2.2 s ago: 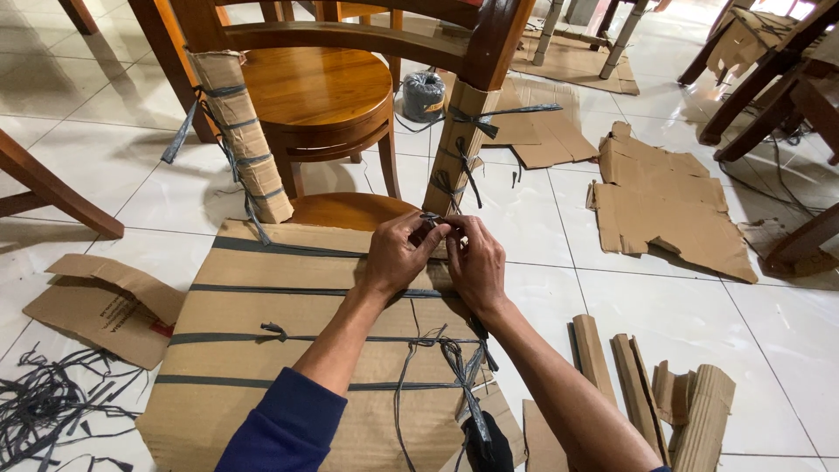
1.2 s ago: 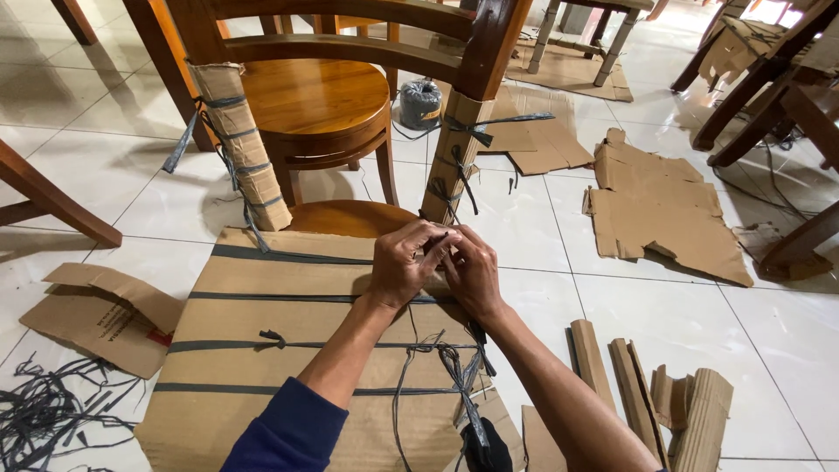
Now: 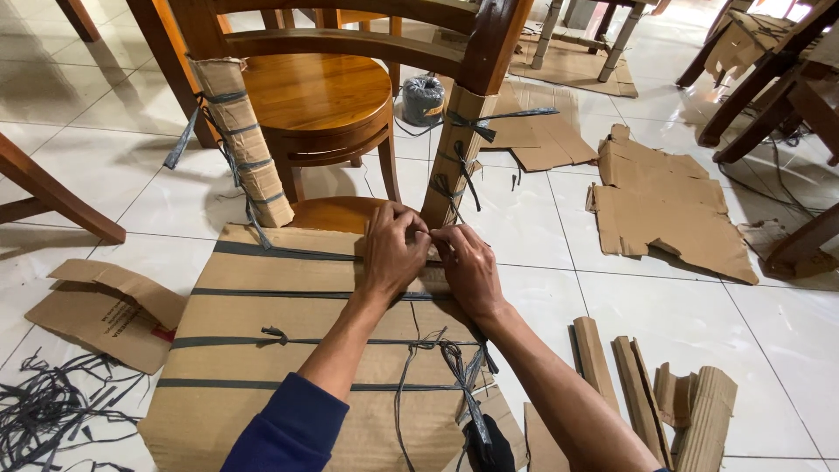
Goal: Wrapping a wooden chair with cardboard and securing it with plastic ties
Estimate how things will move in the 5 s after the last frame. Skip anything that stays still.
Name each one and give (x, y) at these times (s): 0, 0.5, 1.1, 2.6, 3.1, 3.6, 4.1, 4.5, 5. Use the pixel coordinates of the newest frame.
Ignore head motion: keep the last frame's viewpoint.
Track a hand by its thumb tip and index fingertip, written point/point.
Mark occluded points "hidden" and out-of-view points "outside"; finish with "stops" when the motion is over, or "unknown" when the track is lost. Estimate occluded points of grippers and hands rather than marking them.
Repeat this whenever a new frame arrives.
black plastic tie strip: (430, 232) (440, 226) (436, 221) (455, 219) (460, 222) (458, 222) (458, 222) (458, 224) (454, 230)
left hand: (423, 235)/(421, 236) (441, 221)/(440, 239) (411, 219)/(412, 222) (411, 192)/(419, 193) (438, 216)/(430, 224) (439, 216)/(422, 232) (445, 216)/(419, 237) (447, 216)/(419, 237) (439, 218)/(419, 234)
right hand: (439, 238)/(434, 234) (442, 235)/(440, 235) (449, 225)/(449, 226) (492, 215)/(476, 243) (490, 214)/(475, 242) (490, 214)/(477, 242) (492, 214)/(477, 242) (487, 215)/(479, 221) (464, 236)/(489, 233)

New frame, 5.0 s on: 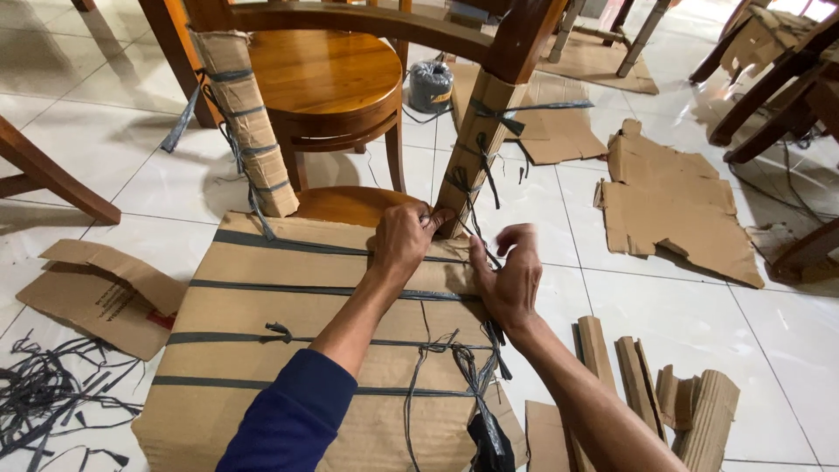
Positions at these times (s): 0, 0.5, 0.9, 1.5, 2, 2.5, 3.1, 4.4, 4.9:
black plastic tie strip: (463, 229) (456, 225) (462, 215) (453, 218) (460, 211) (459, 213) (454, 216) (457, 211) (460, 210)
left hand: (447, 216)/(425, 233) (447, 215)/(422, 237) (446, 215)/(419, 241) (432, 222)/(420, 244) (454, 224)/(442, 241) (446, 217)/(441, 186) (443, 219)/(446, 208) (456, 211)/(450, 226) (458, 209)/(450, 219)
right hand: (473, 236)/(499, 235) (449, 254)/(451, 232) (462, 225)/(466, 219) (451, 221)/(452, 218) (448, 231)/(441, 222) (461, 234)/(446, 225) (454, 227)/(445, 221) (457, 219)/(457, 219) (456, 221)/(460, 222)

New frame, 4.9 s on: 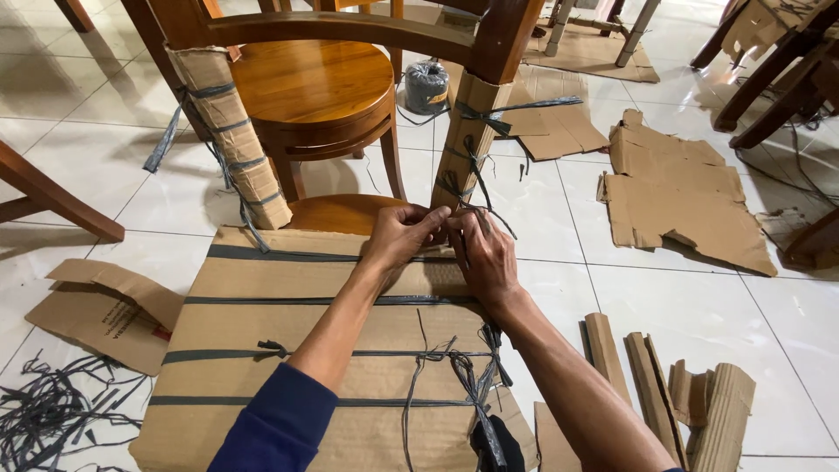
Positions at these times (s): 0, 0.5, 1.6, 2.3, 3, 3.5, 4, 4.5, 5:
black plastic tie strip: (454, 215) (453, 217) (446, 219) (469, 239) stops
left hand: (452, 214)/(444, 224) (447, 217)/(443, 218) (422, 205)/(427, 205) (426, 220)/(421, 205) (428, 221)/(426, 213) stops
right hand: (451, 225)/(454, 227) (449, 226)/(453, 226) (449, 224)/(466, 223) (425, 421)/(409, 397) (433, 410)/(416, 393) stops

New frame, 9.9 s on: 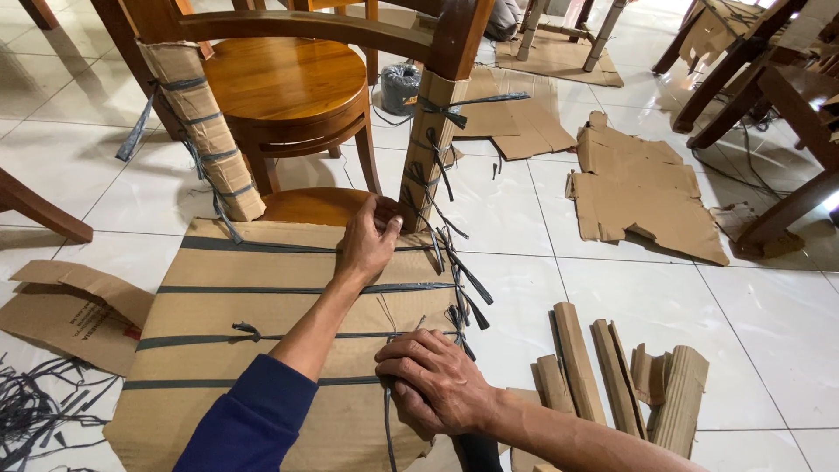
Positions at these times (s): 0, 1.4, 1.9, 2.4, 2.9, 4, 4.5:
left hand: (396, 220)/(394, 210) (99, 329)/(79, 317) (82, 404)/(63, 387) (157, 310)/(125, 295) (161, 312)/(166, 303) (129, 343)/(141, 333) (128, 340)/(161, 336)
right hand: (400, 386)/(381, 371) (463, 294)/(452, 270) (509, 296)/(510, 280) (479, 287)/(481, 275) (449, 283)/(449, 282) (446, 310)/(435, 334) (445, 311)/(441, 310)

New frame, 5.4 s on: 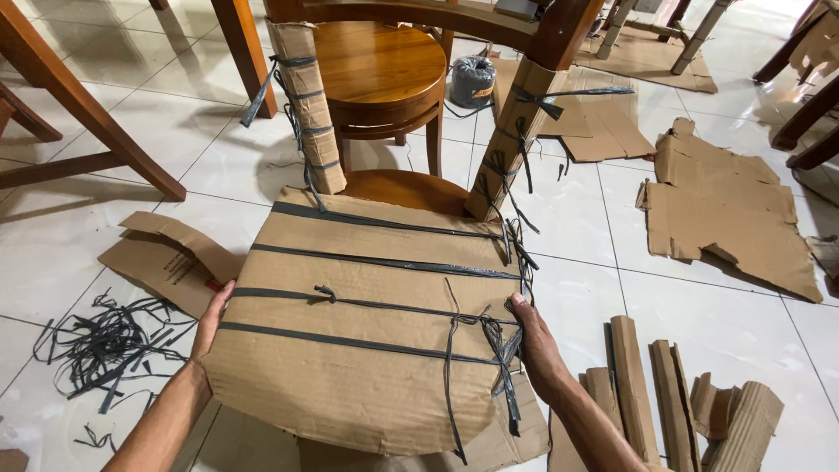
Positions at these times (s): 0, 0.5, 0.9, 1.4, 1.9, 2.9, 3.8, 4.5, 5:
left hand: (226, 290)/(242, 286) (226, 291)/(249, 293) (225, 293)/(240, 286) (226, 295)/(236, 283) (226, 290)/(240, 285) (235, 282)/(244, 273) (266, 318)/(246, 276) stops
right hand: (521, 299)/(498, 311) (520, 298)/(497, 309) (522, 300)/(497, 311) (522, 298)/(498, 312) (522, 298)/(498, 311) (520, 297)/(502, 299) (465, 353)/(456, 327) stops

